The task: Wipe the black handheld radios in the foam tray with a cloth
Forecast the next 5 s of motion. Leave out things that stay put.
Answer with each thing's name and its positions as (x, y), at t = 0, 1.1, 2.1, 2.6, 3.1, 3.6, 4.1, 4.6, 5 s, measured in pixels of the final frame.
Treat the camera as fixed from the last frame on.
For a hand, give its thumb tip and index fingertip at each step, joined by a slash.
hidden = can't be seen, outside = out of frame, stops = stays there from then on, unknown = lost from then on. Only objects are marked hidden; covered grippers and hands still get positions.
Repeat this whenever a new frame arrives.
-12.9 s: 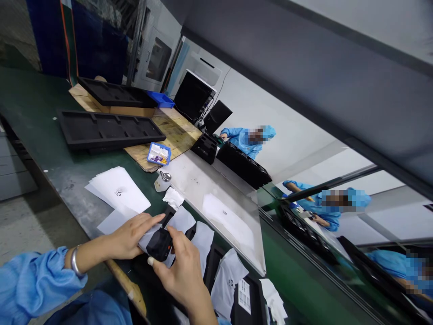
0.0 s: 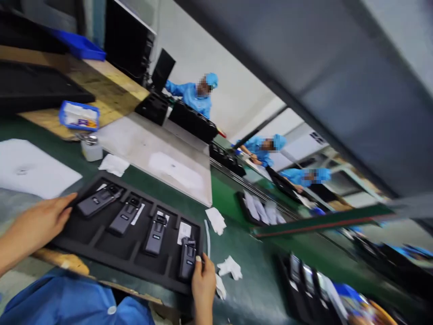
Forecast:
black handheld radio: (99, 200) (109, 190) hidden hidden (109, 194) stops
black handheld radio: (125, 216) (125, 216) hidden hidden (135, 204) stops
black handheld radio: (156, 234) (163, 218) stops
black handheld radio: (187, 259) (187, 259) (192, 223) (190, 229) stops
small white wiping cloth: (220, 287) (220, 287) (220, 287) (219, 283) (209, 264) (171, 247) (146, 201) (91, 145) (92, 144)
black foam tray with bare radios: (132, 230) (119, 226) stops
left hand: (76, 206)/(83, 198) (121, 191)/(119, 171) unknown
right hand: (201, 255)/(200, 252) (164, 215)/(176, 204) (192, 227)/(203, 214) (231, 290)/(232, 281) (221, 265)/(213, 258) (176, 248)/(172, 244) (142, 201)/(139, 199) (92, 142)/(85, 142) (94, 143)/(89, 142)

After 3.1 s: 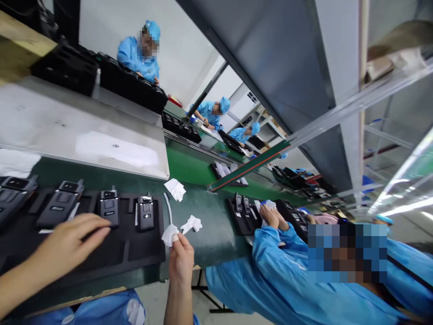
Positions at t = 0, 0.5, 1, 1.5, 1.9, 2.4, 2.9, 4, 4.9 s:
black handheld radio: (12, 199) (12, 199) (12, 199) (12, 199) (12, 199) (12, 199) (5, 210) outside outside
small white wiping cloth: (170, 235) (121, 240) (72, 203) outside outside (13, 138) (87, 188) outside outside
right hand: (175, 234)/(170, 230) (113, 244)/(112, 241) (47, 210)/(44, 208) outside outside outside (68, 187)/(61, 187) outside outside

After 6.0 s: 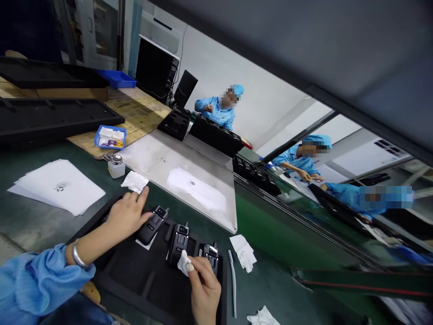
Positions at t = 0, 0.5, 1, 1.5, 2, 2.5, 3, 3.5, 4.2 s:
black handheld radio: (152, 226) (150, 240) (140, 254) (139, 254) (137, 252) (137, 251) (138, 245) (157, 232) (158, 228)
black handheld radio: (178, 246) (178, 246) (178, 246) (178, 246) (178, 246) (178, 246) (178, 246) (178, 246) (189, 283)
small white wiping cloth: (184, 263) (201, 260) (145, 246) (145, 244) (150, 243) (147, 243) (205, 250) (227, 296) (230, 301)
left hand: (150, 211)/(148, 188) (151, 246)/(157, 211) (139, 257)/(144, 221) (138, 257)/(138, 221) (136, 257)/(136, 221) (139, 255)/(139, 220) (141, 252)/(138, 217) (174, 221)/(174, 196) (182, 285)/(200, 252)
right hand: (188, 262)/(185, 256) (204, 264)/(200, 259) (151, 245)/(143, 242) (155, 244)/(142, 246) (161, 247)/(147, 244) (159, 245)/(144, 241) (207, 260)/(206, 249) (230, 302)/(230, 290) (233, 309)/(232, 295)

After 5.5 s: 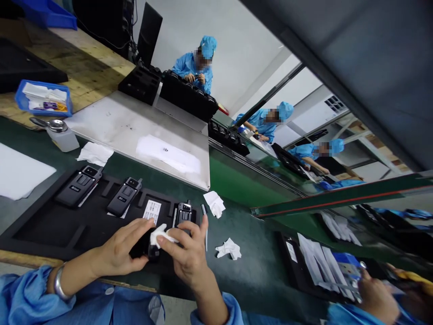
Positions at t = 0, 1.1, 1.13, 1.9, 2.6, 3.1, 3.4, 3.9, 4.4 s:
black handheld radio: (147, 244) (146, 245) (147, 246) (147, 248) (158, 216) stops
black handheld radio: (184, 218) (184, 218) (184, 218) (184, 218) (184, 218) (190, 219) (183, 243) (176, 256) (173, 257)
small white wiping cloth: (160, 235) (164, 237) (166, 238) (201, 244) (197, 244) (200, 245) (207, 248) (190, 252) (188, 251)
left hand: (143, 246)/(150, 221) (148, 247)/(154, 224) (147, 246)/(153, 223) (142, 249)/(148, 230) (176, 205)/(174, 181) (193, 218)/(196, 191) (180, 249)/(196, 221) (172, 260)/(189, 236) (173, 257)/(190, 233)
right hand: (173, 241)/(158, 238) (167, 254)/(160, 237) (168, 256)/(161, 239) (203, 250)/(204, 243) (201, 249)/(200, 241) (203, 250)/(201, 241) (211, 254)/(211, 243) (203, 259)/(187, 255) (198, 257)/(182, 254)

